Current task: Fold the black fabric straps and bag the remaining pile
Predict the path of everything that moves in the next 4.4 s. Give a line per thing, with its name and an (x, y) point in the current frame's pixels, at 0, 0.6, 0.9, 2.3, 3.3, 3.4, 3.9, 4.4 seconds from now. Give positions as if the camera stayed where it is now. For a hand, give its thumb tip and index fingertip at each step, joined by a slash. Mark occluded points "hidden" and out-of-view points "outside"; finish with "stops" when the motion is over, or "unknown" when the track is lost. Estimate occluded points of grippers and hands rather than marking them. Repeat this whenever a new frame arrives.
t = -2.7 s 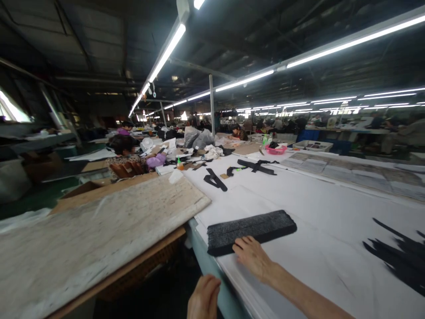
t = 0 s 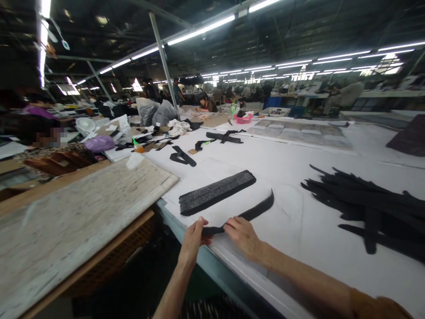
left hand: (206, 219)/(210, 224) (205, 239)/(208, 227) (212, 237)/(215, 225) (209, 240)/(213, 243) (210, 246)/(213, 244) (207, 248)/(213, 241) (194, 247)/(201, 248) (201, 244)/(201, 256)
right hand: (227, 228)/(226, 232) (276, 218)/(267, 211) (280, 209)/(271, 205) (222, 230)/(223, 234) (224, 233)/(220, 234) (225, 233)/(221, 234) (224, 234)/(221, 236) (215, 241)/(214, 243)

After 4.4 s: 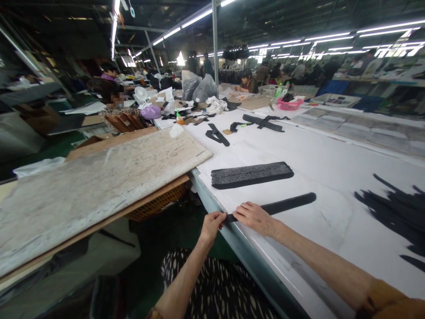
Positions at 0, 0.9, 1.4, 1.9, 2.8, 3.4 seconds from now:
black fabric strap: (270, 208) (245, 223) (230, 229) (229, 229) (209, 238) (209, 241)
left hand: (227, 213)/(224, 223) (209, 230)/(206, 237) (209, 229)/(208, 234) (233, 223)/(230, 231) (210, 235)/(209, 243) (210, 237)/(208, 246)
right hand: (239, 216)/(238, 217) (254, 218)/(249, 219) (239, 221)/(238, 224) (246, 218)/(245, 220) (243, 217)/(242, 219) (256, 212)/(251, 212)

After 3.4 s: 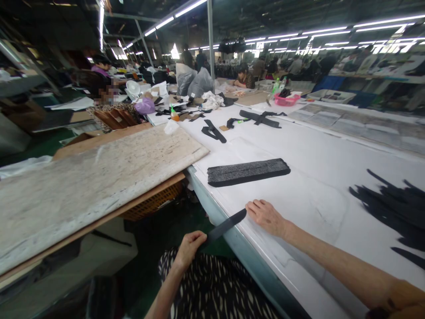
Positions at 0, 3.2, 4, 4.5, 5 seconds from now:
stack of black fabric straps: (249, 172) (249, 172) (247, 175) (259, 191) (250, 186)
left hand: (206, 236)/(204, 245) (237, 214)/(240, 211) (235, 218)/(237, 210) (235, 218)/(238, 215) (231, 217)/(232, 210)
right hand: (252, 209)/(247, 210) (314, 190)/(310, 189) (230, 192)/(228, 191) (237, 200)/(232, 200) (237, 201)/(233, 203)

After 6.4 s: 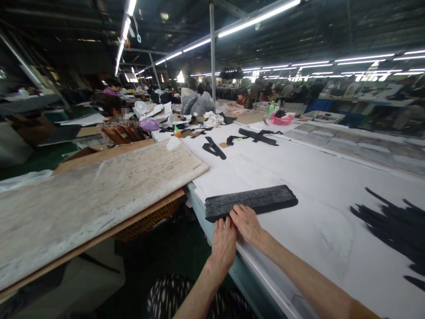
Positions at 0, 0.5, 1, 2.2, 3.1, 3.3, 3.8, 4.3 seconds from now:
left hand: (227, 230)/(233, 221) (226, 220)/(235, 208) (227, 214)/(235, 202) (234, 241)/(239, 224) (236, 238)/(241, 230) (233, 237)/(240, 230) (231, 235)/(236, 238) (233, 247)/(239, 246)

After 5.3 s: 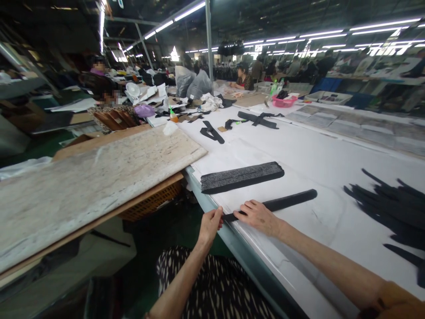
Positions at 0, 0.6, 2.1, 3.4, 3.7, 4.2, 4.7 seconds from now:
black fabric strap: (271, 206) (263, 206) (230, 223) (203, 237) (197, 239) (196, 244) (218, 230)
left hand: (222, 207)/(224, 218) (221, 216)/(219, 226) (226, 219)/(224, 227) (206, 232)/(203, 240) (201, 235)/(197, 244) (197, 239)/(193, 250) (221, 223)/(221, 231)
right hand: (242, 214)/(236, 213) (238, 213)/(236, 214) (231, 219)/(231, 221) (238, 216)/(236, 218) (243, 215)/(240, 215) (252, 208)/(246, 210) (222, 224)/(225, 228)

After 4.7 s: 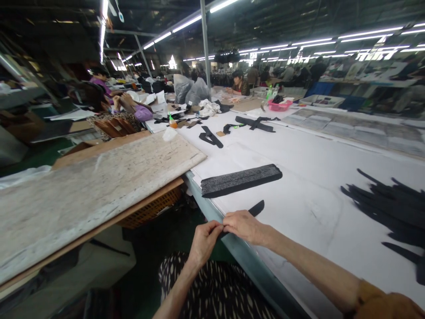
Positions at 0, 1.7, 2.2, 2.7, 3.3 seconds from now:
black fabric strap: (220, 234) (376, 170) outside hidden hidden
right hand: (224, 228)/(227, 232) (403, 172)/(401, 181) outside (285, 193)/(282, 194) (226, 196)/(224, 199)

